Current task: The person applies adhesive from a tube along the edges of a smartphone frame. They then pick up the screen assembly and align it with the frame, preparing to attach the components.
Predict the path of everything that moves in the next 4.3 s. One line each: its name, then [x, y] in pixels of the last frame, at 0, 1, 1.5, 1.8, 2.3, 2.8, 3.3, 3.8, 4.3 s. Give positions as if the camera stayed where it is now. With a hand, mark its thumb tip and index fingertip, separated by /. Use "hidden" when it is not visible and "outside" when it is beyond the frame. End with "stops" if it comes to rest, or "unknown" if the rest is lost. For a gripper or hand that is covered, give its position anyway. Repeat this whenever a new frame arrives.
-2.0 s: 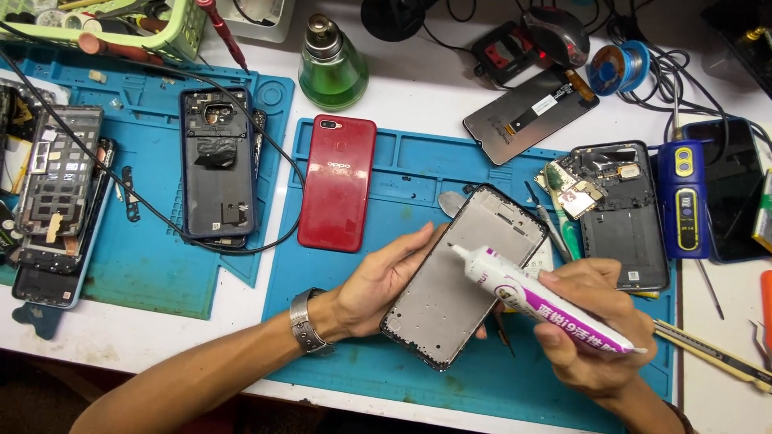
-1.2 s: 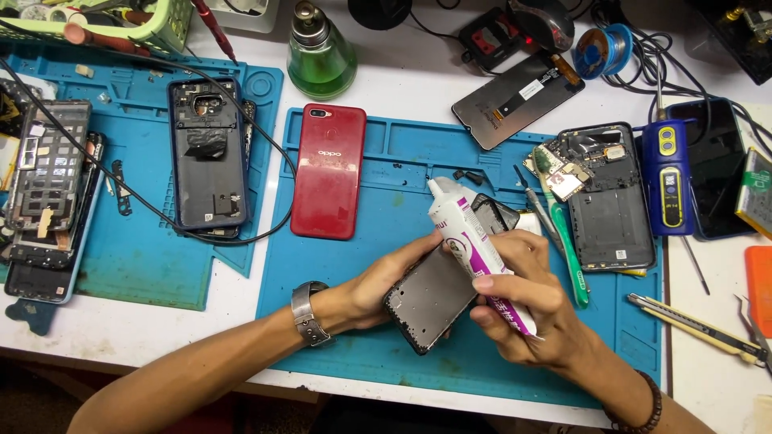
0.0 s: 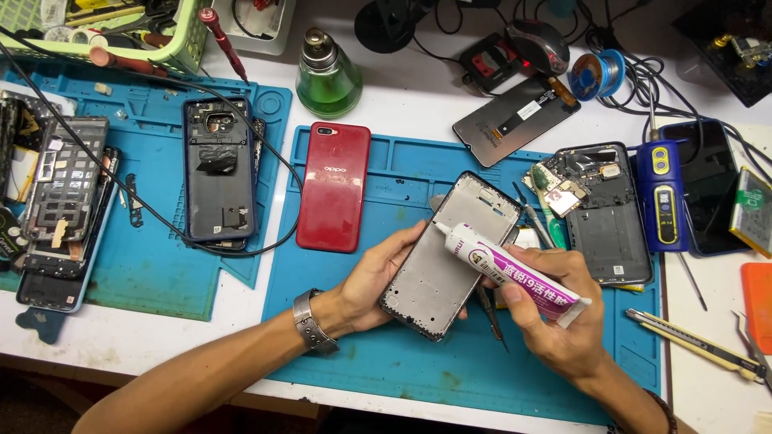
white and purple glue tube: [511, 272] [507, 278] [506, 279] [504, 283] [500, 285] [497, 287] stops
right hand: [509, 289]/[523, 257] [503, 293]/[515, 264] [503, 296]/[513, 267] [501, 298]/[508, 267] [498, 302]/[504, 266] [494, 307]/[499, 273] [493, 307]/[500, 277] stops

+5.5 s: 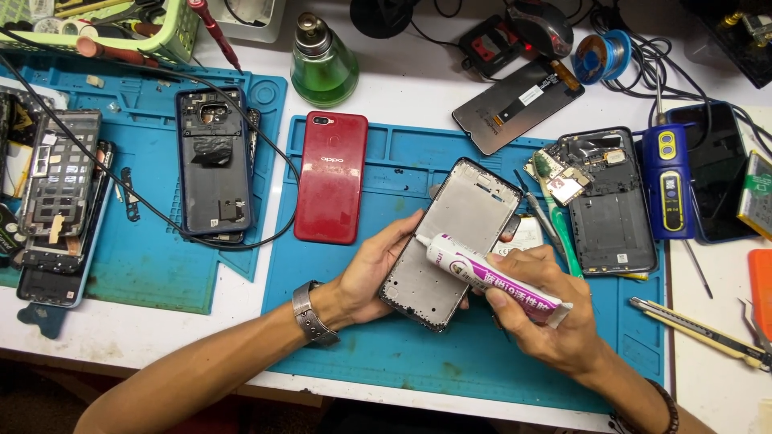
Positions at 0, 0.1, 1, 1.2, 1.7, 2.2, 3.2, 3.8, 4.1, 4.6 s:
white and purple glue tube: [492, 278] [492, 281] [481, 296] [482, 294] [481, 295] [482, 294] [473, 316] [469, 316] [470, 311] [471, 309]
right hand: [493, 299]/[498, 269] [491, 303]/[494, 268] [480, 315]/[482, 281] [481, 311]/[487, 280] [480, 313]/[484, 279] [481, 312]/[484, 278] [473, 334]/[471, 299] [470, 337]/[466, 300] [471, 333]/[468, 297] [472, 332]/[470, 296]

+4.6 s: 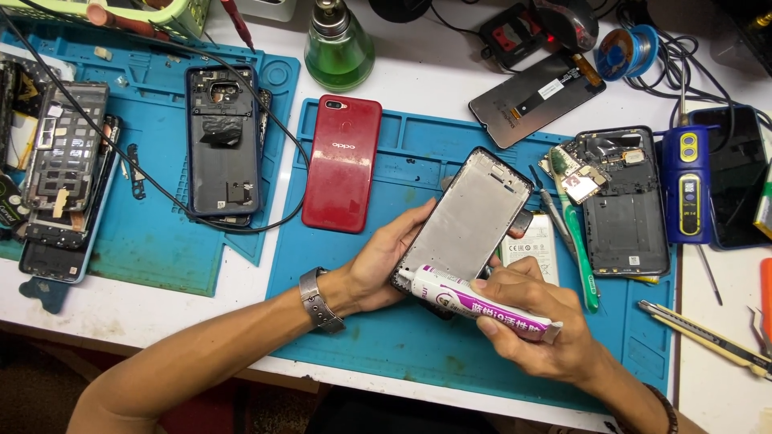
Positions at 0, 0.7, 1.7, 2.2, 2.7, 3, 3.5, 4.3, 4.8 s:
silver and black phone frame: [462, 233] [462, 232] [462, 231] [462, 231] [462, 233] [481, 227] [458, 156] [486, 218] [473, 229]
white and purple glue tube: [481, 303] [486, 298] [487, 298] [483, 302] [554, 264] [728, 177] [574, 200] [545, 209] [528, 214]
left hand: [432, 203]/[473, 224] [432, 202]/[476, 226] [430, 203]/[473, 225] [431, 202]/[473, 222] [435, 201]/[479, 203] [411, 179]/[492, 223] [333, 153]/[426, 144] [416, 260]/[480, 210] [407, 258]/[473, 195]
right hand: [480, 326]/[481, 290] [485, 317]/[488, 288] [485, 316]/[489, 290] [482, 321]/[484, 287] [548, 287]/[564, 255] [716, 207]/[755, 184] [558, 229]/[547, 211] [646, 222]/[604, 174] [646, 225]/[525, 216]

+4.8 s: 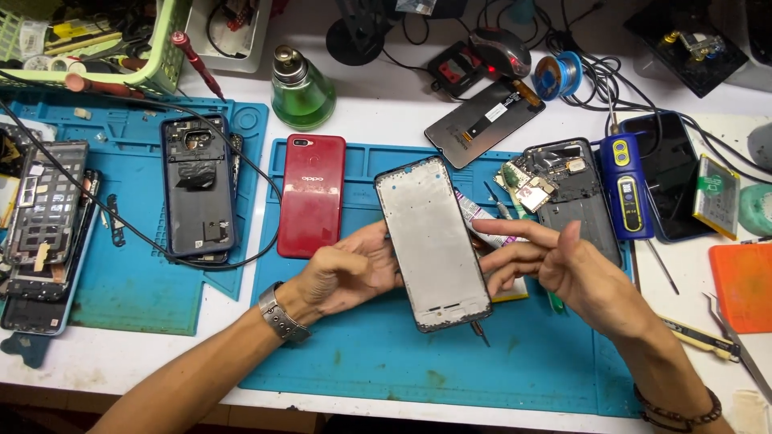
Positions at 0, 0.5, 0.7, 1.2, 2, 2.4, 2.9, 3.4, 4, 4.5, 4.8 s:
silver and black phone frame: [432, 244] [401, 240] [397, 240] [397, 232] [391, 218] [400, 224] [381, 208] [354, 190] [403, 228] [412, 235] [411, 235]
black screen assembly with flex cable: [485, 122] [485, 122] [485, 122] [471, 125] [624, 169] [552, 200] [480, 219] [467, 242] [451, 247] [466, 234] [457, 237]
left hand: [373, 276]/[431, 213] [366, 186]/[432, 206] [372, 198]/[425, 208] [361, 197]/[414, 193] [358, 195]/[410, 183] [371, 205]/[410, 179] [361, 232]/[391, 164] [337, 223]/[364, 143] [398, 251]/[408, 185] [406, 265]/[410, 193] [409, 269]/[411, 193]
right hand: [571, 224]/[478, 227] [534, 200]/[514, 170] [525, 164]/[500, 145] [517, 130]/[475, 116] [606, 176]/[602, 167] [609, 200]/[520, 195] [489, 280]/[515, 179] [474, 297]/[506, 193] [455, 295]/[474, 204] [455, 285]/[491, 212] [448, 290]/[486, 220]

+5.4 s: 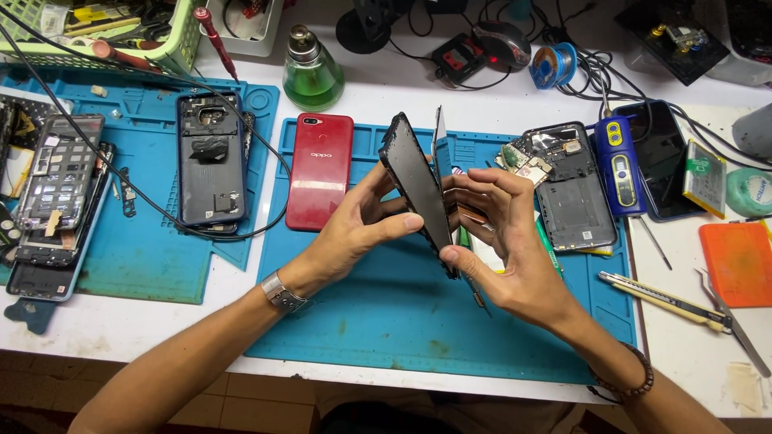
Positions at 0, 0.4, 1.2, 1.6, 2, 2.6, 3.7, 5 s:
silver and black phone frame: [417, 193] [415, 194] [420, 201] [420, 204] [405, 200] [411, 168] [411, 226] [418, 230]
black screen assembly with flex cable: [445, 187] [438, 189] [430, 192] [429, 196] [412, 194] [415, 164] hidden hidden
phone motherboard: [525, 165] [525, 165] [525, 165] [525, 165] [525, 165] [525, 165] [525, 165] [540, 138]
left hand: [417, 219]/[420, 157] [418, 217]/[424, 156] [423, 225]/[430, 165] [421, 232]/[430, 166] [397, 198]/[422, 163] [385, 167]/[378, 172] [414, 207]/[412, 177] [415, 222]/[417, 180]
right hand: [445, 249]/[470, 178] [442, 255]/[467, 180] [433, 257]/[446, 189] [428, 258]/[434, 195] [430, 278]/[431, 191] [447, 239]/[447, 201] [585, 139]/[589, 174] [555, 150]/[564, 130]

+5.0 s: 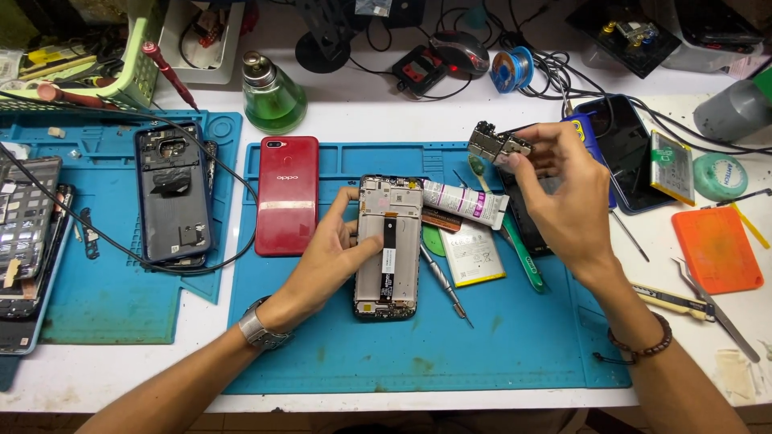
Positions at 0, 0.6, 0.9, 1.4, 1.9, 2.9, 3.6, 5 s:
silver and black phone frame: [388, 247] [396, 252] [398, 252] [399, 259] [404, 262] [396, 265] [394, 280] [398, 270]
phone motherboard: [498, 145] [465, 180] [504, 175] [436, 198] [415, 216] [409, 217] [416, 233] [405, 223]
left hand: [384, 240]/[383, 197] [403, 263]/[391, 197] [402, 262]/[393, 206] [406, 273]/[398, 211] [407, 270]/[401, 212] [391, 232]/[397, 221] [392, 235]/[388, 239] [388, 230]/[398, 224]
right hand: [516, 155]/[522, 135] [486, 197]/[474, 184] [524, 171]/[523, 162] [460, 213]/[458, 177] [430, 243]/[428, 192] [424, 243]/[407, 211] [449, 213]/[437, 201] [429, 253]/[421, 209]

